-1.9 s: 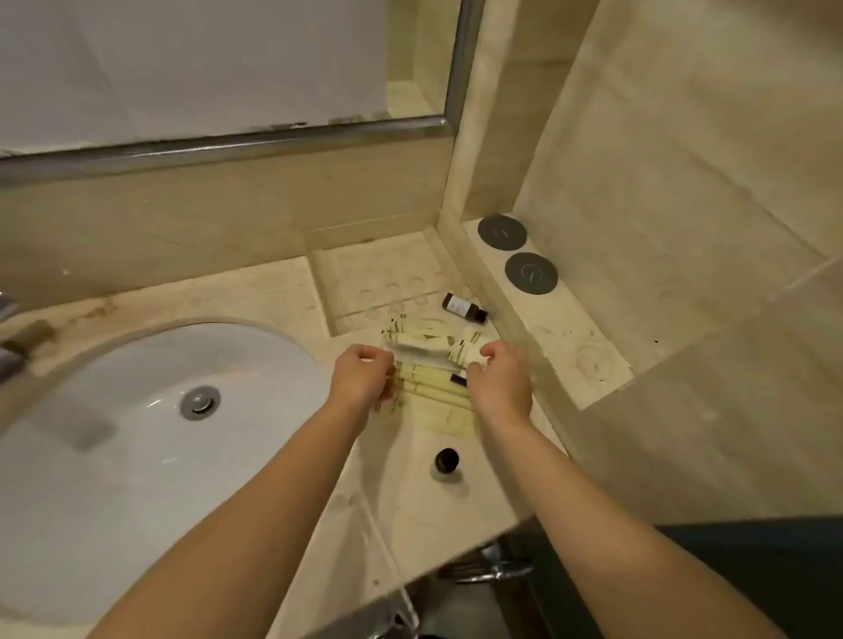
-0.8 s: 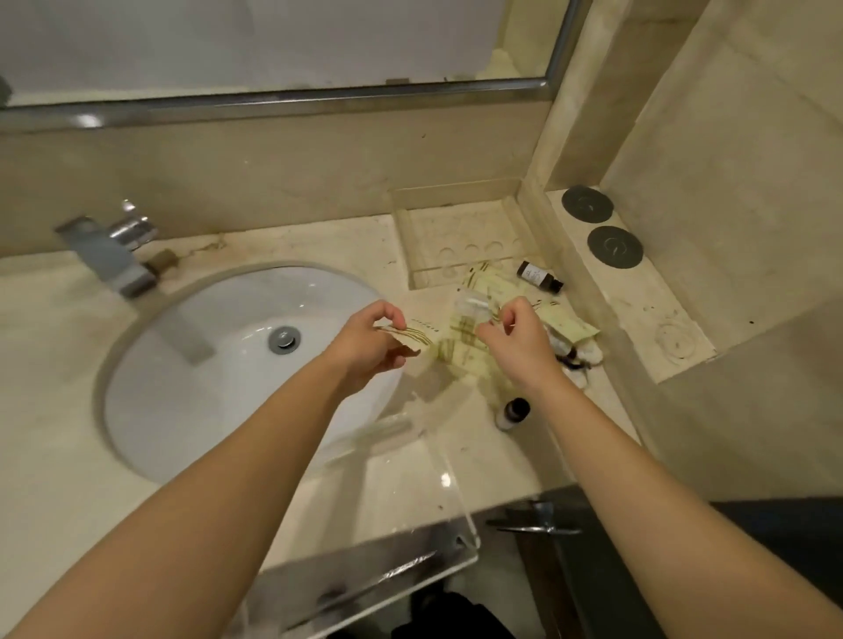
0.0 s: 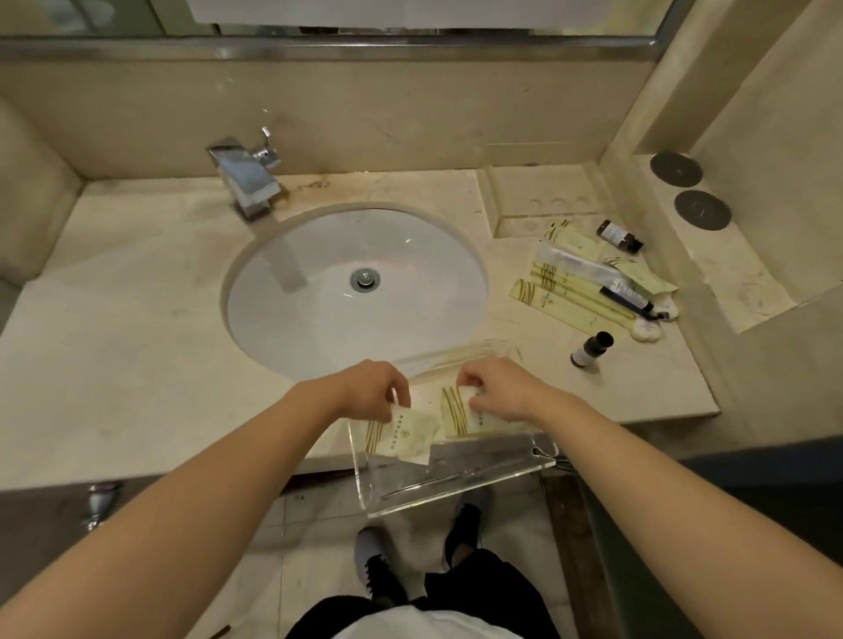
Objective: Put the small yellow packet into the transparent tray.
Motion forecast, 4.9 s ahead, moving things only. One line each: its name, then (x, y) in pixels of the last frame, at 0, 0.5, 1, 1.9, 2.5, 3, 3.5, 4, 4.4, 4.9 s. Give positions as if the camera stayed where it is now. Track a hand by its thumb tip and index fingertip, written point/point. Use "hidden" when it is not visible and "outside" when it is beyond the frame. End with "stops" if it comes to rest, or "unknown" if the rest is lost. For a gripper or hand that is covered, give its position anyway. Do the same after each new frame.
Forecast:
small yellow packet: (402, 433) (407, 470) (401, 445) (405, 444) (406, 461) stops
small yellow packet: (474, 411) (478, 446) (475, 438) stops
small yellow packet: (574, 241) (574, 241) (574, 241) (574, 241) (574, 241) (574, 241) (582, 245) (588, 249) (597, 249) (603, 228)
small yellow packet: (644, 277) (644, 277) (644, 277) (644, 277) (644, 277) (644, 277) (635, 242) (630, 255) (631, 255) (655, 219)
transparent tray: (450, 432) (447, 432) (445, 412) (444, 424) stops
left hand: (388, 415)/(408, 407) (391, 461)/(392, 438) (391, 428)/(406, 411) (425, 440)/(406, 394) (495, 284)/(484, 286) (595, 241)/(584, 241) (578, 245)/(568, 249) (578, 247)/(576, 243) (579, 239)/(591, 239) (587, 192)/(588, 196)
right hand: (472, 402)/(456, 391) (470, 431)/(455, 416) (463, 421)/(453, 408) (459, 405)/(470, 385) (606, 271)/(607, 269) (647, 284)/(650, 266) (658, 255)/(646, 258) (652, 264)/(640, 269) (652, 266)/(638, 268) (667, 232)/(655, 231)

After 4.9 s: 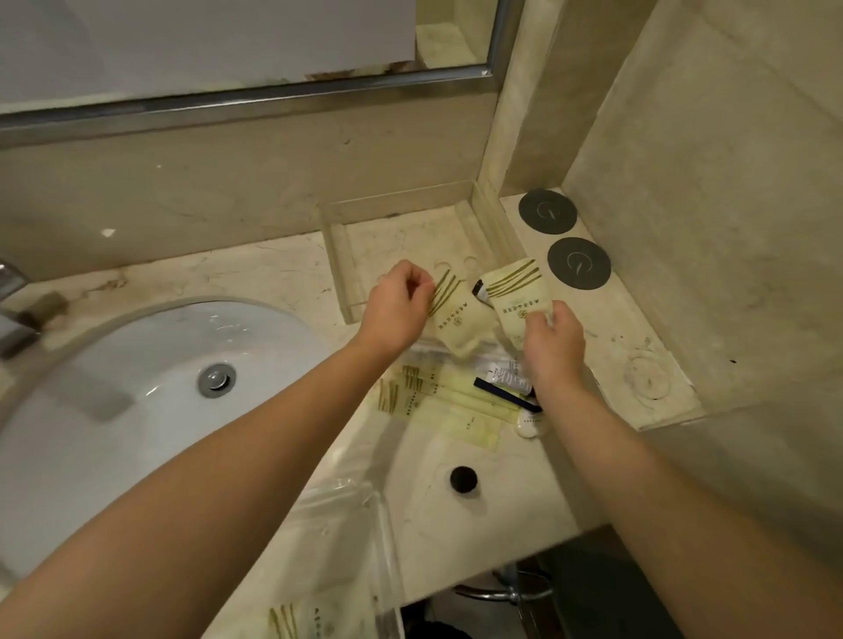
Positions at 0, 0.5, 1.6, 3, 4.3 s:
small yellow packet: (460, 316) (318, 465) outside outside outside
small yellow packet: (519, 298) (370, 378) (321, 634) (330, 632) (330, 632)
pair of long yellow packets: (450, 387) (450, 387) (450, 387) (450, 387) (448, 362)
left hand: (428, 279)/(432, 283) (271, 441)/(289, 424) outside/(225, 608) (342, 415)/(340, 412) (426, 334)/(404, 330)
right hand: (534, 314)/(521, 314) (396, 389)/(380, 377) outside/(311, 592) (468, 410)/(465, 414) (464, 387)/(470, 363)

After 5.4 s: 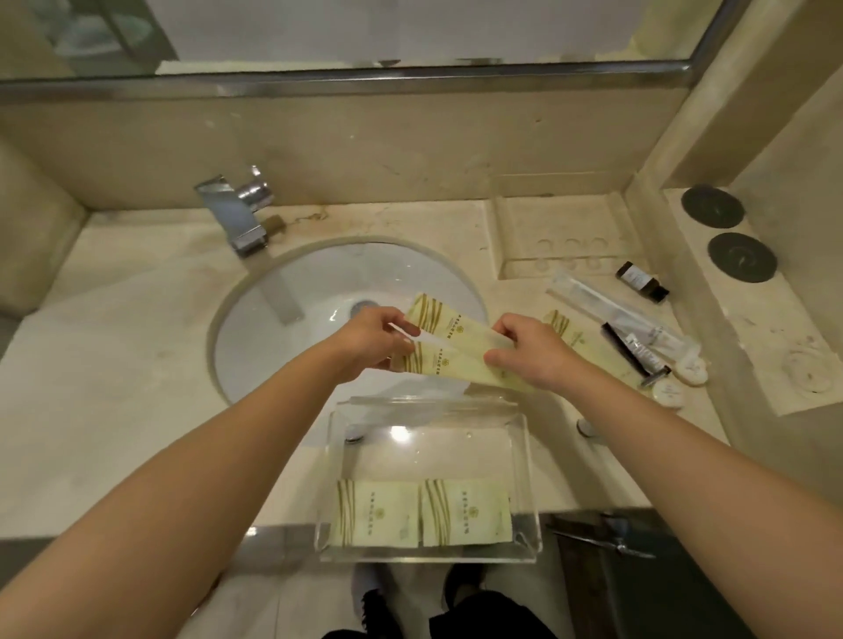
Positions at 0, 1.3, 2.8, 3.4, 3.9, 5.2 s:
pair of long yellow packets: (456, 347) (412, 446) (409, 445) (413, 444) (419, 444) (424, 442)
left hand: (410, 346)/(416, 338) (361, 427)/(342, 385) (375, 437)/(346, 398) (377, 440)/(348, 398) (371, 466)/(350, 395) (391, 463)/(360, 366)
right hand: (487, 356)/(492, 348) (445, 456)/(437, 434) (437, 452)/(436, 446) (438, 442)/(441, 437) (438, 537)/(455, 481) (437, 490)/(461, 467)

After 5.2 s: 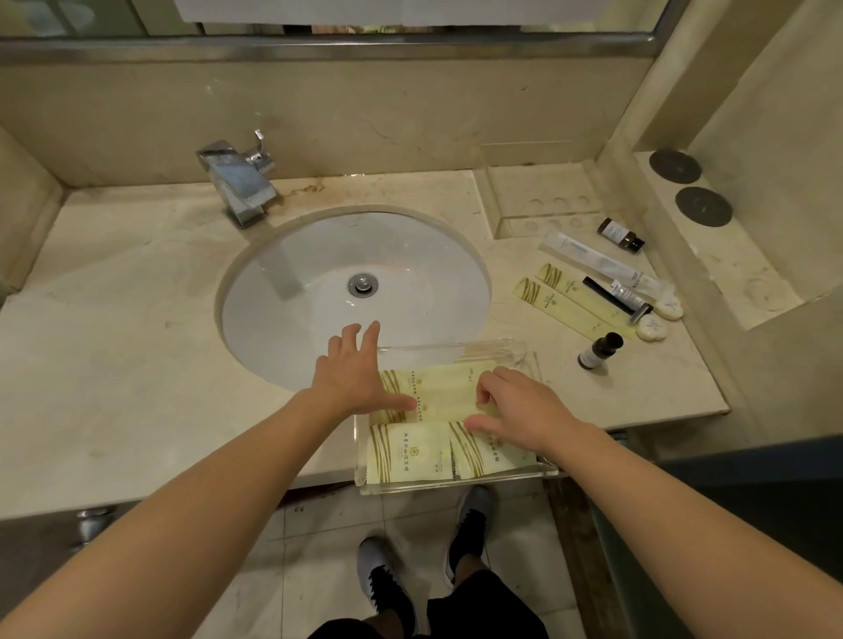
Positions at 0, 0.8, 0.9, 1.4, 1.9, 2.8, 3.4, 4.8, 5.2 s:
long yellow packet: (569, 311) (569, 311) (569, 311) (572, 312) (556, 314) (452, 309) (422, 380) (430, 393) (431, 393)
long yellow packet: (586, 296) (586, 296) (586, 296) (569, 289) (569, 270) (471, 286) (437, 350) (432, 375) (435, 374)
left hand: (416, 404)/(375, 320) (503, 296)/(484, 272) (516, 286)/(502, 275) (543, 292)/(528, 276) (522, 298)/(510, 285) (435, 308)/(438, 307) (368, 356)/(374, 351) (391, 408)/(356, 346) (391, 394)/(362, 349)
right hand: (463, 421)/(481, 401) (585, 290)/(585, 285) (588, 294)/(587, 285) (579, 302)/(585, 281) (585, 281)/(588, 277) (473, 320)/(489, 297) (442, 380)/(451, 347) (470, 379)/(467, 378) (484, 378)/(484, 375)

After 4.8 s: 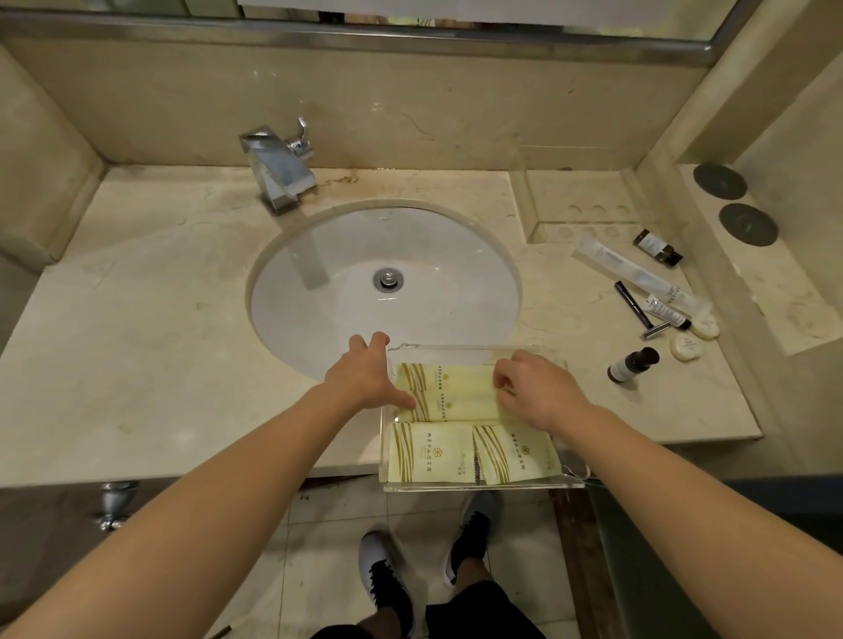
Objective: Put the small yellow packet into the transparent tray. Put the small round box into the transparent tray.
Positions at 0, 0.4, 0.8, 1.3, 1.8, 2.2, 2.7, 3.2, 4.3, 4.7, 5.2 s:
long yellow packet: (456, 394) (456, 394) (458, 394) (468, 411) stops
small round white box: (705, 325) (705, 325) (705, 325) (705, 325) (705, 325) (705, 325) (698, 319) (685, 311) (578, 273) (514, 326) (517, 378)
small round white box: (686, 347) (686, 347) (686, 347) (686, 347) hidden hidden hidden (681, 339) (632, 278) (537, 372) (534, 381)
left hand: (418, 406)/(385, 341) (419, 392)/(390, 344) (423, 369)/(392, 339) (473, 312)/(460, 294) (621, 294)/(613, 286) (693, 306)/(694, 305) (698, 324)/(692, 317) (695, 315)/(685, 292) (577, 269)/(588, 256) (519, 347)/(525, 314) (528, 397)/(523, 363)
right hand: (500, 383)/(496, 382) (513, 383)/(513, 380) (514, 378)/(516, 377) (561, 307)/(557, 305) (687, 317)/(688, 315) (677, 343)/(695, 333) (674, 345)/(701, 336) (665, 339)/(683, 322) (627, 288)/(636, 257) (537, 382)/(533, 354) (545, 393)/(541, 378)

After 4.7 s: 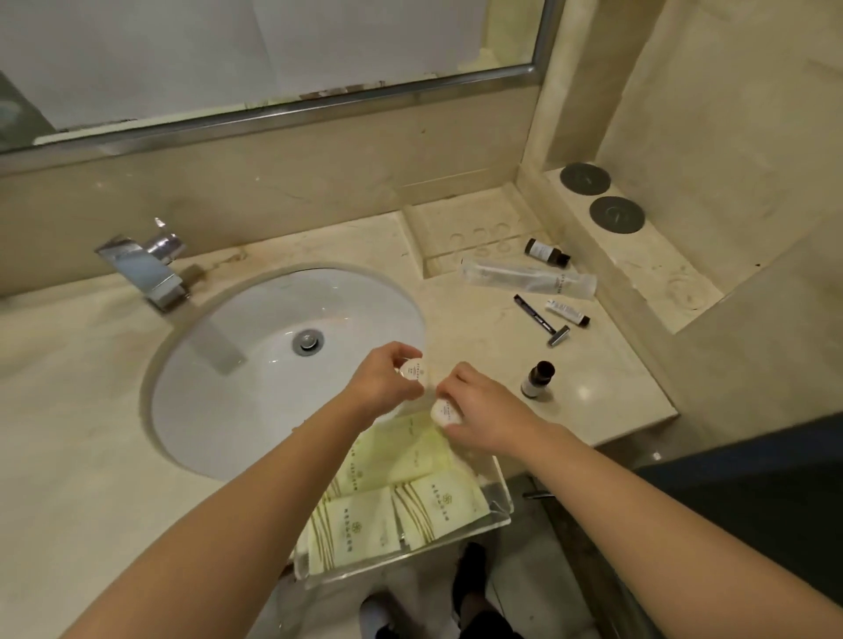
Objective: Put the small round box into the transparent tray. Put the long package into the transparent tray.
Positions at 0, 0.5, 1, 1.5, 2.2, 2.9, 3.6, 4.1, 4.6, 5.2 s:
small round white box: (414, 372) (429, 423) (446, 446) (461, 456) stops
small round white box: (445, 412) (449, 419) stops
long translucent white package: (529, 279) (529, 279) (529, 279) (529, 279) (529, 279) (529, 279) (536, 274) (533, 287) (510, 283) (418, 343)
left hand: (419, 393)/(421, 357) (438, 442)/(431, 406) (457, 464)/(446, 427) (455, 463)/(446, 447) (447, 428)/(444, 421) (486, 331)/(485, 334) (498, 262)/(494, 242) (490, 285)/(490, 277) (479, 296)/(477, 278) (355, 346)/(356, 367)
right hand: (444, 425)/(437, 395) (460, 431)/(454, 416) (474, 449)/(459, 409) (480, 457)/(472, 427) (485, 433)/(476, 417) (562, 312)/(556, 313) (571, 290)/(576, 266) (570, 288)/(569, 282) (547, 286)/(550, 275) (481, 329)/(483, 318)

